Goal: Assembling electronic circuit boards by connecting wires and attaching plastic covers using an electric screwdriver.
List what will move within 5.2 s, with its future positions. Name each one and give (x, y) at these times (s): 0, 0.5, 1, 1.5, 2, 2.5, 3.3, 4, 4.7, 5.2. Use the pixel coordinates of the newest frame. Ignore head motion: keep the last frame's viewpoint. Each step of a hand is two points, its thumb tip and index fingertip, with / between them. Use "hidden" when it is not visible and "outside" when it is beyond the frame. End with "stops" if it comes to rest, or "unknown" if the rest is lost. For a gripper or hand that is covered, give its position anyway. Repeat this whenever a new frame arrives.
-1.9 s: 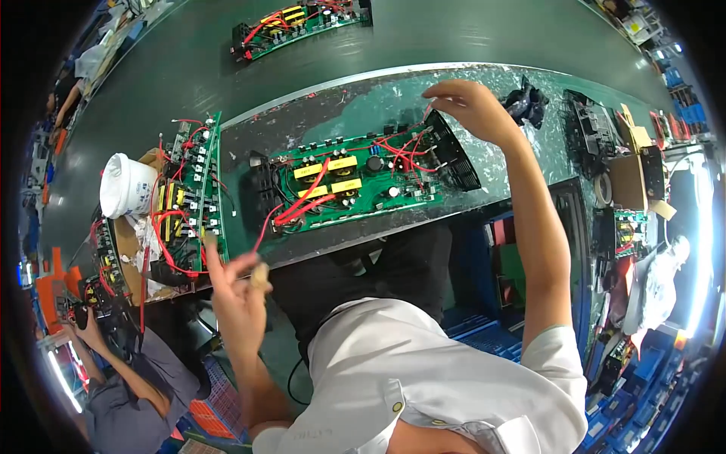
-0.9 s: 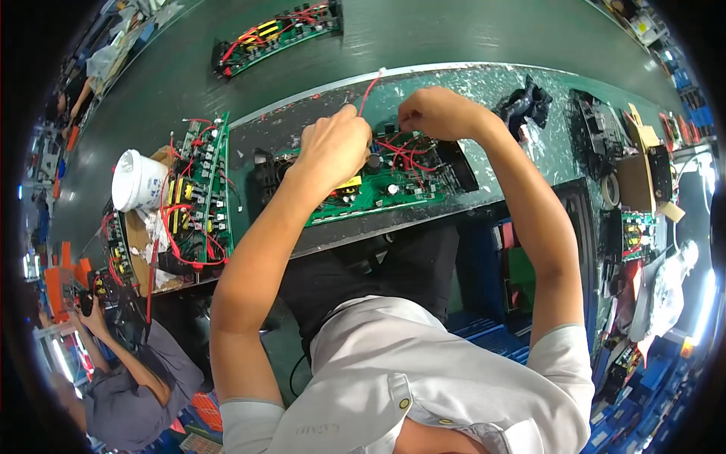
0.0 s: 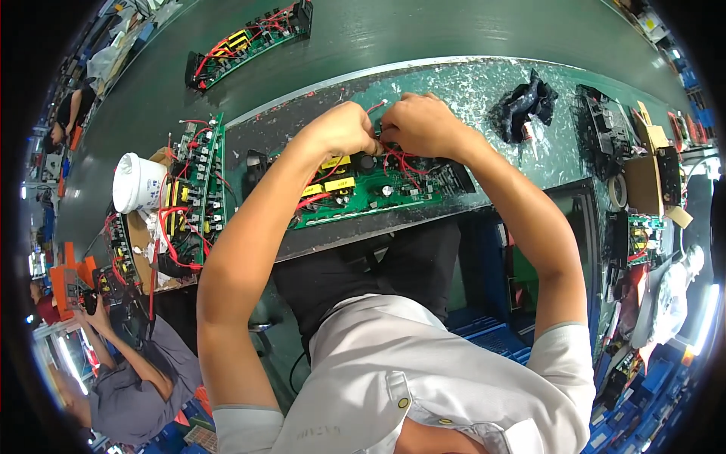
green circuit board with red wires and black end panels: (248, 44) (248, 44) (248, 44) (248, 44) (189, 71) (178, 93) outside (520, 58) (477, 67) (477, 67)
left hand: (377, 155)/(367, 150) (351, 140)/(340, 144) (301, 98)/(311, 103) (271, 113)/(273, 110) (159, 157)/(146, 105) (143, 119)/(142, 121) outside (440, 38)/(432, 41) (310, 321)/(330, 283) (271, 273)/(266, 249)
right hand: (390, 138)/(393, 135) (399, 142)/(395, 130) (373, 148)/(372, 138) (339, 120)/(335, 96) (228, 29)/(255, 6) (400, 138)/(388, 126) (518, 245)/(506, 226) (537, 253)/(528, 237) (455, 198)/(442, 181) (387, 218)/(391, 211)

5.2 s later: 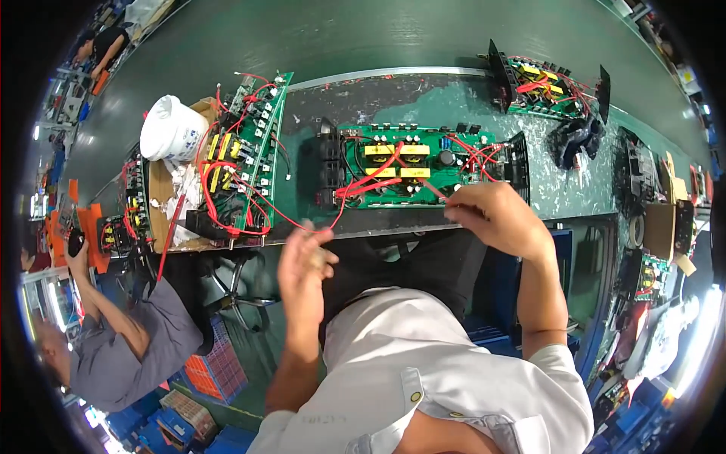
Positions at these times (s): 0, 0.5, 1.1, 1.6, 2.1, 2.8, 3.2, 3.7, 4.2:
left hand: (317, 251)/(311, 225) (434, 192)/(437, 171) (437, 208)/(432, 179) (440, 228)/(445, 217) (441, 226)/(446, 205) (427, 219)/(426, 189) (436, 229)/(442, 209) (428, 232)/(434, 215) (430, 232)/(435, 216)
right hand: (453, 215)/(456, 208) (482, 128)/(465, 137) (450, 201)/(449, 198) (454, 233)/(457, 229) (466, 211)/(461, 213) (444, 216)/(440, 214) (471, 207)/(475, 202) (485, 195)/(490, 194) (482, 196)/(489, 196)

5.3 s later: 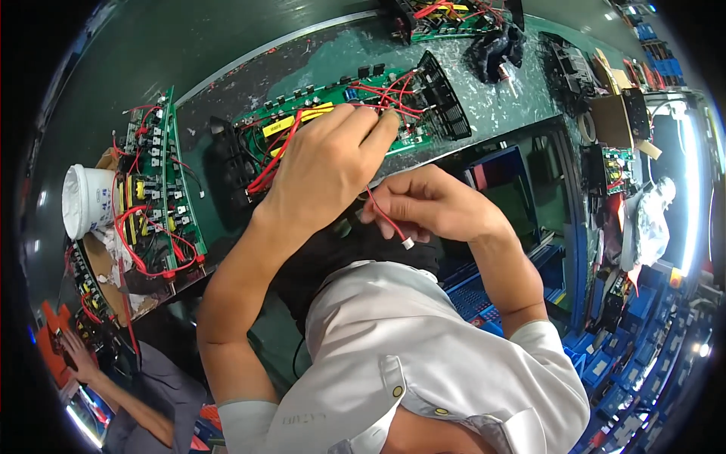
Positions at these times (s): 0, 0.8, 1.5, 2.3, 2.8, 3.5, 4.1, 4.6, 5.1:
left hand: (372, 148)/(386, 118) (370, 193)/(362, 170) (383, 170)/(379, 148) (376, 175)/(378, 157) stops
right hand: (376, 204)/(369, 224) (376, 171)/(375, 168) (413, 143)/(417, 145) (410, 136)/(421, 137) stops

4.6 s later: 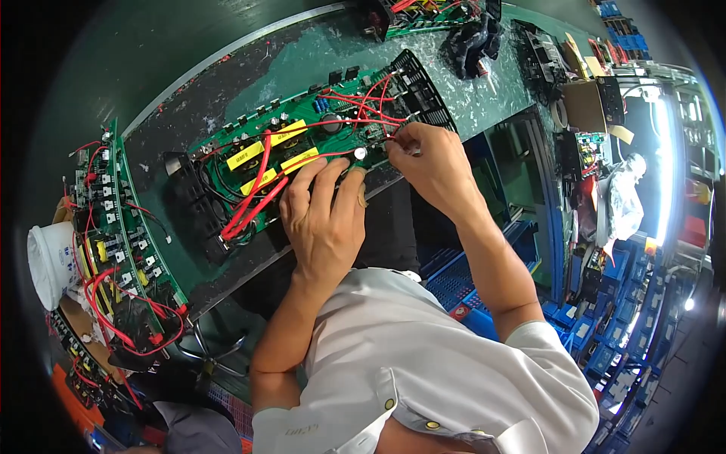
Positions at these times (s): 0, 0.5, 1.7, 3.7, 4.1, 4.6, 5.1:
glue tube with dark stained rag: (474, 45) (474, 45) (494, 79) (434, 158) (442, 160) (441, 164) (454, 159)
left hand: (356, 191)/(356, 174) (356, 190)/(357, 173) (348, 194)/(345, 173) (353, 159)/(358, 145) (353, 160)/(357, 143) (351, 162)/(356, 143) (215, 248)/(191, 223)
right hand: (388, 147)/(399, 145) (389, 145)/(402, 143) (496, 88)/(491, 86) (420, 170)/(412, 155) (416, 183)/(418, 164) (430, 173)/(412, 147) (439, 159)/(430, 145)

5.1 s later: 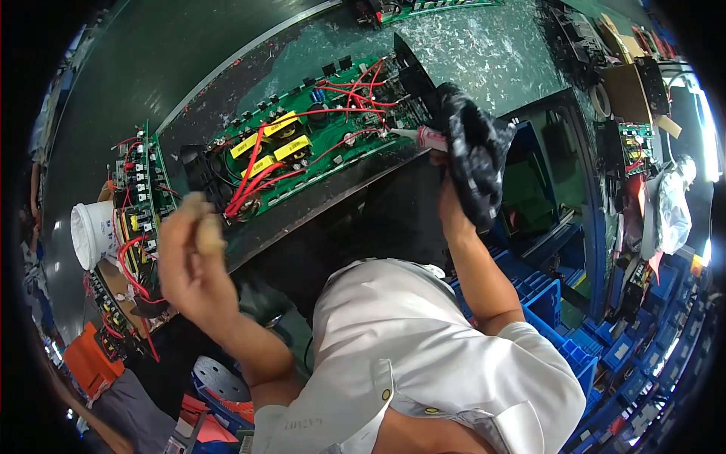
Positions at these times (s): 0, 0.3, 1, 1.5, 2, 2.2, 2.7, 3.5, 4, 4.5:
green circuit board with red wires and black end panels: (304, 133) (308, 130) (297, 125) (157, 76) (48, 256) (88, 308) (101, 310) stops
green circuit board with red wires and black end panels: (425, 8) (425, 8) (425, 8) (425, 8) (425, 8) (425, 8) (425, 8) outside outside (312, 111)
glue tube with dark stained rag: (467, 145) (527, 105) (505, 51) stops
left hand: (214, 220)/(197, 199) (217, 186)/(182, 164) (207, 184)/(199, 180) (97, 157)/(102, 155) (69, 302)/(73, 302) (98, 330)/(98, 331) (79, 315)/(79, 323) outside (187, 86)/(188, 70) (210, 177)/(196, 146)
right hand: (453, 146)/(444, 131) (529, 114)/(534, 97) (527, 57)/(525, 45) (442, 76)/(435, 66) (440, 74)/(435, 66) (440, 79)/(435, 70) (414, 87)/(414, 79) (290, 249)/(236, 284) (455, 114)/(438, 93) (429, 84)/(424, 64)

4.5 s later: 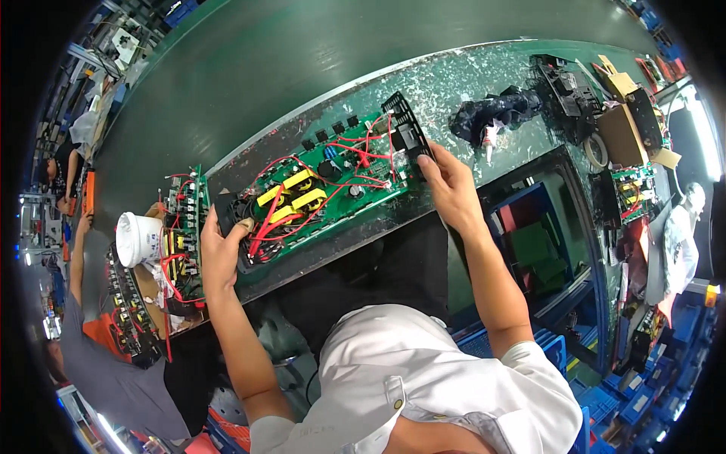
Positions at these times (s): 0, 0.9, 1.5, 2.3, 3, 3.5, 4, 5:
left hand: (246, 222)/(237, 196) (259, 220)/(249, 197) (250, 220)/(247, 203) (256, 222)/(246, 198) (256, 224)/(247, 198) (262, 220)/(247, 195) (272, 205)/(256, 198) (268, 185)/(251, 174)
right hand: (419, 159)/(418, 141) (420, 165)/(419, 144) (414, 173)/(415, 149) (420, 169)/(418, 146) (424, 169)/(420, 143) (419, 167)/(420, 140) (433, 154)/(438, 135) (435, 158)/(442, 141)

